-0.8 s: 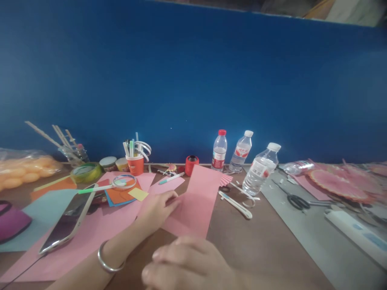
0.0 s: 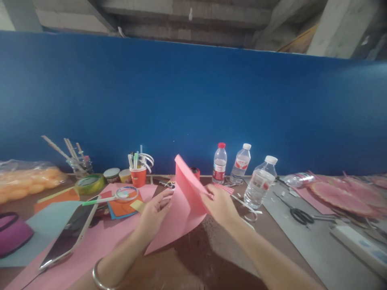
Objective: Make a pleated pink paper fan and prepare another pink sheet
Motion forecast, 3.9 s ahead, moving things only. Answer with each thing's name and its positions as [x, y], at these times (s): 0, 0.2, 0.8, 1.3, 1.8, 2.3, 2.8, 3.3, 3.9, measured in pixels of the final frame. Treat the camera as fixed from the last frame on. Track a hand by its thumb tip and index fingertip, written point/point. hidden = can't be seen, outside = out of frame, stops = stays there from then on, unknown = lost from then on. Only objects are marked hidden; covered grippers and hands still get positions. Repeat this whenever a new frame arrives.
folded pink paper sheet: [184, 205] [187, 201] [184, 217] [190, 226] [193, 227] [190, 230] [188, 240] [188, 240] [189, 233]
white utility knife: [247, 223] [247, 223] [247, 223] [237, 215] [233, 200] [226, 201] [207, 230] [218, 210] [217, 210]
left hand: [176, 202]/[174, 191] [173, 201]/[172, 190] [173, 219]/[174, 196] [176, 228]/[175, 234] [183, 255]/[194, 235] [175, 212]/[180, 208] [197, 223]/[198, 226] [141, 193]/[145, 184] [152, 198]/[160, 185]
right hand: [205, 194]/[204, 198] [215, 184]/[219, 190] [231, 198]/[230, 199] [244, 220]/[243, 219] [229, 196]/[224, 196] [222, 196]/[218, 205] [203, 222]/[196, 234] [213, 204]/[212, 211] [212, 204]/[211, 212]

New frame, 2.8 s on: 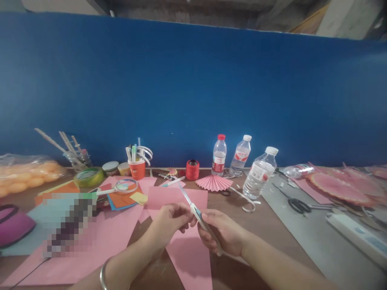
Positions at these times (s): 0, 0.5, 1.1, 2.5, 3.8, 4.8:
folded pink paper sheet: [184, 238] [184, 238] [184, 225] [191, 244] [194, 245] [190, 252]
white utility knife: [203, 223] [215, 202] [214, 202] [208, 207] [215, 210] [214, 212]
left hand: [195, 215]/[196, 217] [139, 186]/[143, 177] [151, 191]/[158, 178] [184, 237]/[188, 212] [194, 259]/[199, 223] [185, 221]/[187, 225]
right hand: [201, 213]/[193, 224] [211, 196]/[210, 202] [210, 195]/[209, 203] [201, 216]/[210, 214] [210, 213]/[216, 212] [208, 219]/[207, 222]

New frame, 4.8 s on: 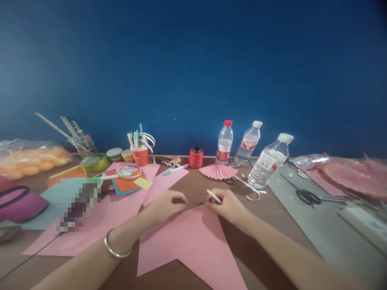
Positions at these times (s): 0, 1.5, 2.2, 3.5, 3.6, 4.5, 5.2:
folded pink paper sheet: [190, 238] [200, 222] [203, 216] [200, 226] [201, 226] [195, 226] [189, 222]
white utility knife: [217, 200] [226, 189] [230, 187] [218, 193] [217, 195] [221, 190] [229, 201]
left hand: [187, 207]/[188, 211] [170, 202]/[172, 202] [163, 199]/[164, 200] [191, 226]/[198, 200] [192, 229]/[199, 204] [186, 227]/[192, 205] [174, 195]/[170, 205]
right hand: [210, 206]/[209, 209] [216, 191]/[218, 194] [220, 188]/[221, 191] [214, 197]/[215, 200] [215, 198]/[217, 202] [219, 192]/[219, 189] [231, 205]/[225, 201]

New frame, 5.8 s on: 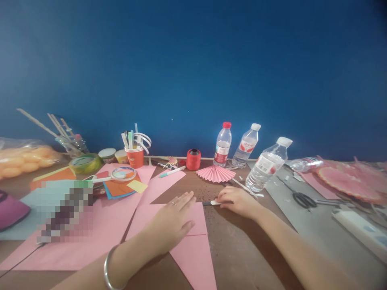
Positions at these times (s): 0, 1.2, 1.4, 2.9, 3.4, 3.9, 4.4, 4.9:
folded pink paper sheet: [186, 238] [180, 232] stops
white utility knife: [220, 202] [229, 205] [229, 203] [229, 199] [228, 199] [230, 200] [228, 201] [226, 202]
left hand: [189, 221]/[195, 200] [194, 238]/[208, 210] [193, 237]/[209, 209] [196, 237]/[210, 212] [203, 240]/[208, 214] [198, 245]/[210, 218] [198, 246]/[210, 219] [201, 244]/[210, 218]
right hand: [220, 206]/[215, 203] [227, 206]/[226, 210] [227, 203]/[227, 210] [227, 200]/[227, 206] [225, 201]/[226, 206] [229, 201]/[229, 207] [228, 202]/[227, 207] [224, 203]/[224, 209]

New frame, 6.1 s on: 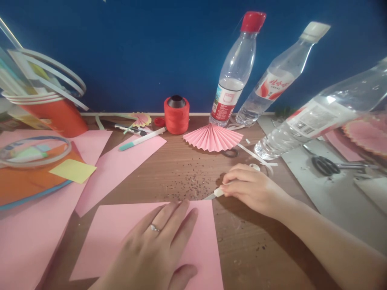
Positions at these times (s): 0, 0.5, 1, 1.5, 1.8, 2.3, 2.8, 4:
folded pink paper sheet: [164, 251] [164, 253] [166, 254] [170, 252] [171, 253] [173, 247] hidden [171, 257]
white utility knife: [228, 186] [224, 188] [222, 189] [226, 189] [230, 191] stops
left hand: [189, 253]/[195, 214] [193, 256]/[198, 216] [195, 262]/[199, 217] [199, 274]/[203, 221] [197, 270]/[203, 221] [176, 233]/[185, 229] unknown
right hand: [227, 190]/[225, 195] [222, 191]/[221, 197] [220, 192]/[218, 198] [225, 193]/[221, 197] [227, 195]/[224, 198] stops

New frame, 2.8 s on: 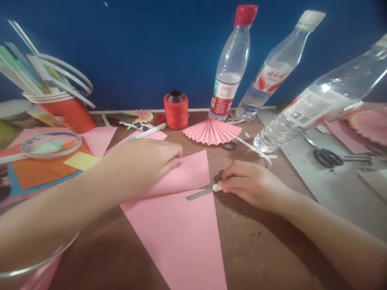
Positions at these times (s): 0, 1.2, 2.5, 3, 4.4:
white utility knife: [227, 184] [228, 181] [224, 180] [221, 178] [210, 178]
right hand: [225, 186]/[222, 190] [225, 185]/[223, 189] [220, 183]/[220, 189] [217, 181]/[217, 188] [206, 180]/[206, 186]

